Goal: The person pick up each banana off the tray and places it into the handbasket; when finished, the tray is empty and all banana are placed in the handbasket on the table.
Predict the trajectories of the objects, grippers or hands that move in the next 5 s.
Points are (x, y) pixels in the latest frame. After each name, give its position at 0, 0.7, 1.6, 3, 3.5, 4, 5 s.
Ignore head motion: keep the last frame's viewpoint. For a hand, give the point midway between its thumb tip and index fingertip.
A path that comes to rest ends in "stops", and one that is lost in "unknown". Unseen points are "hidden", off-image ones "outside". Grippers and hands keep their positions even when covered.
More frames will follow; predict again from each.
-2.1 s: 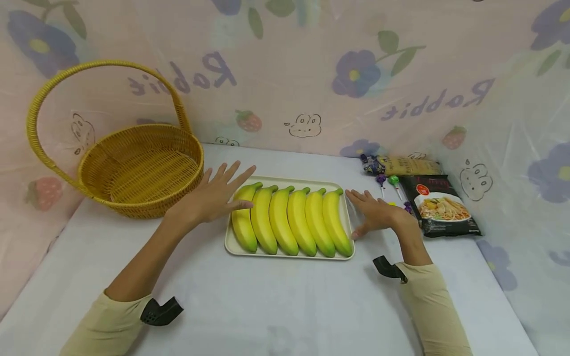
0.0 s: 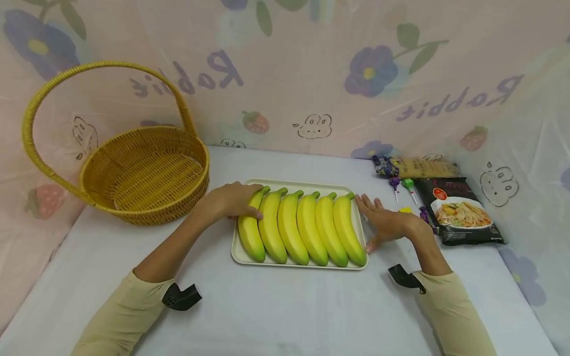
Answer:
yellow banana with green tips: (248, 225) (244, 219) (229, 194) (141, 142) (142, 151) (138, 163) (133, 161)
left hand: (265, 203) (259, 194) (246, 166) (146, 136) (145, 144) (136, 160) (134, 153)

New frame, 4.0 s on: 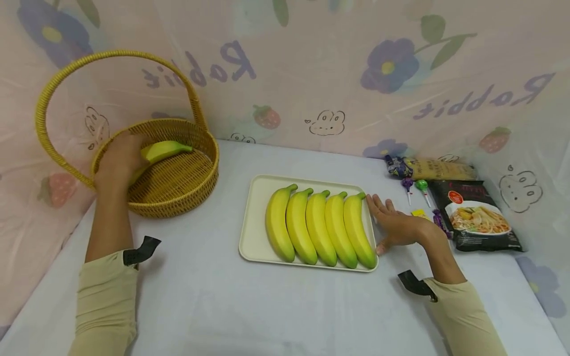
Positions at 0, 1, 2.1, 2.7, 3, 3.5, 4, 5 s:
left hand: (146, 153) (145, 146) (170, 135) (231, 149) (252, 163) (276, 181) (287, 196) (284, 189)

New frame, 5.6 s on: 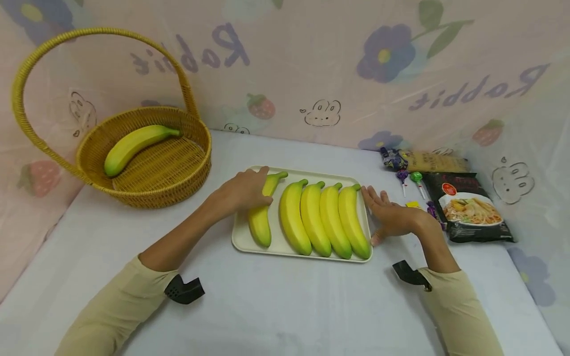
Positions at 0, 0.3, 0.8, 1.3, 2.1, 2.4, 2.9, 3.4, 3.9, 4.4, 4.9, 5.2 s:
yellow banana with green tips: (259, 211) (258, 207) (245, 190) (219, 160) (164, 129) (151, 125) (146, 131) (151, 144) (150, 143) (150, 142) (149, 141) (143, 147)
left hand: (271, 184) (271, 181) (260, 167) (234, 137) (178, 113) (159, 110) (150, 126) (155, 142) (155, 142) (154, 142) (158, 141) (159, 138)

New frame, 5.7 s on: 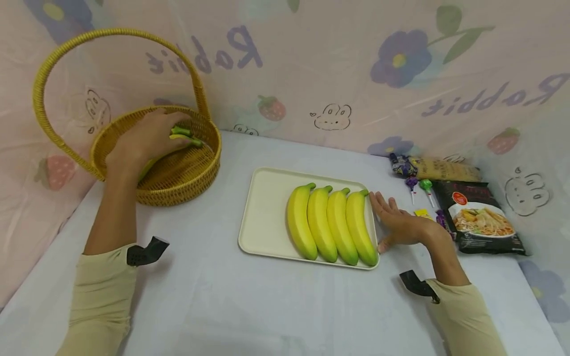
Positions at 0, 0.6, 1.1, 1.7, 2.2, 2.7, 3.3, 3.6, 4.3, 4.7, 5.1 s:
yellow banana with green tips: (297, 222) (297, 222) (297, 222) (297, 222) (297, 222) (295, 221) (296, 220) (294, 219) (288, 216) (285, 196) (286, 190)
left hand: (190, 129) (232, 132) (272, 162) (298, 193) (305, 216) (306, 218) (306, 222) (306, 224) (301, 220) (302, 201) (307, 186)

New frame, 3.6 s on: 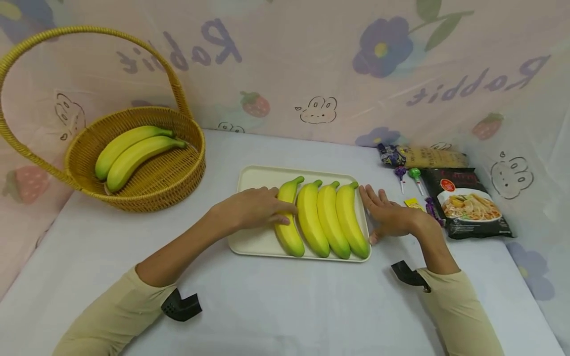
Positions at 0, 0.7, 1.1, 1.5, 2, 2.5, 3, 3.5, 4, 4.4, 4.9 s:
yellow banana with green tips: (285, 217) (278, 213) (274, 194) (274, 188) (269, 182) (262, 175) (253, 167) (243, 159) (213, 136) (179, 121) (139, 112)
left hand: (296, 221) (291, 217) (291, 198) (295, 183) (291, 171) (286, 164) (278, 161) (268, 152) (236, 130) (197, 111) (152, 102)

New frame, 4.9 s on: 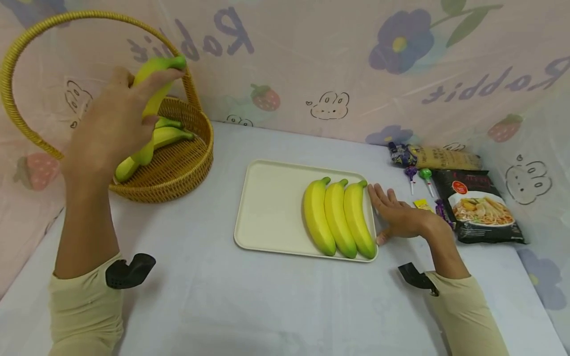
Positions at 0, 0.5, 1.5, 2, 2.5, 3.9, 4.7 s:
yellow banana with green tips: (149, 103) (160, 119) (169, 154) (167, 149) (167, 150) hidden (161, 153)
left hand: (163, 93) (160, 117) (168, 156) (162, 152) (162, 153) (208, 139) (291, 180)

